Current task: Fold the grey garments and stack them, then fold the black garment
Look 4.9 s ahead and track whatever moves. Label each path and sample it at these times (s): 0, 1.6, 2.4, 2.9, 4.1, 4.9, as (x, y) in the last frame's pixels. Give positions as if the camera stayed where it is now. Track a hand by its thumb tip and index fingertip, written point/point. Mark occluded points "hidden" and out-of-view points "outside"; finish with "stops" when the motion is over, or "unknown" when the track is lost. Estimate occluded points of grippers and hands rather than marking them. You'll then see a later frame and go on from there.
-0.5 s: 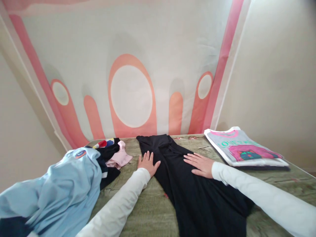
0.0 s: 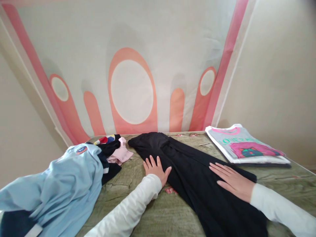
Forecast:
black trousers: (200, 178) (201, 177) (200, 175) (195, 171) (193, 177) (190, 175)
left hand: (169, 166)/(156, 156) (139, 136)/(139, 135) (140, 137)/(138, 136) (139, 138)/(137, 136) (175, 170)/(177, 159) (176, 186)/(175, 169)
right hand: (218, 182)/(210, 168) (247, 223)/(251, 228) (246, 205)/(249, 207) (234, 190)/(238, 191) (209, 167)/(203, 164) (195, 159)/(187, 155)

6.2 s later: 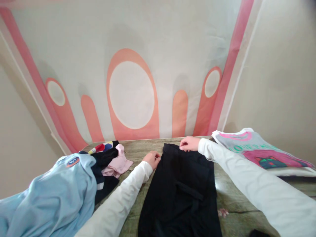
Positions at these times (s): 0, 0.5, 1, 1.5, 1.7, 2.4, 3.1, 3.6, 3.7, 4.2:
black trousers: (181, 196) (177, 188) (178, 192) (179, 194) (181, 192) (180, 186) (181, 187) (182, 183) stops
left hand: (160, 160)/(160, 159) (162, 159)/(162, 156) (162, 157)/(165, 152) (169, 162)/(166, 153) (170, 161)/(166, 153) (167, 145)/(167, 141) (161, 142)/(160, 142) (158, 140)/(157, 139) (159, 140)/(158, 139) (160, 141)/(160, 139)
right hand: (180, 150)/(178, 148) (163, 141)/(163, 141) (167, 142)/(167, 141) (168, 140)/(168, 142) (171, 143)/(171, 143) (187, 145)/(189, 148) (201, 147)/(199, 145) (199, 143)/(200, 140) (199, 142)/(199, 141) (197, 145)/(198, 144)

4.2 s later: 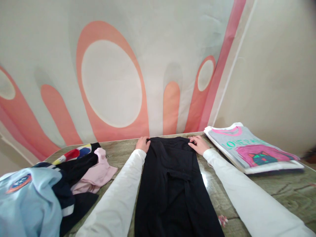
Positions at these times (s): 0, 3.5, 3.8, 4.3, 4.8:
black trousers: (174, 188) (187, 211) (186, 219) (189, 209) (192, 229)
right hand: (190, 144)/(190, 143) (197, 165)/(194, 159) (207, 213)/(198, 204) (208, 178)/(196, 170) outside/(215, 227)

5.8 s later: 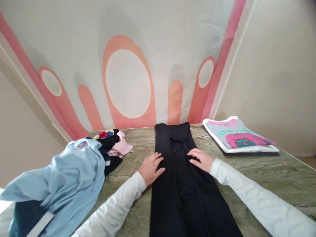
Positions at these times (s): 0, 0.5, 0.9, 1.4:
left hand: (163, 170)/(164, 161) (156, 159)/(155, 158) (158, 143)/(156, 146) (156, 140)/(154, 143)
right hand: (192, 162)/(188, 158) (188, 160)/(185, 157) (172, 149)/(170, 146) (172, 150)/(170, 148)

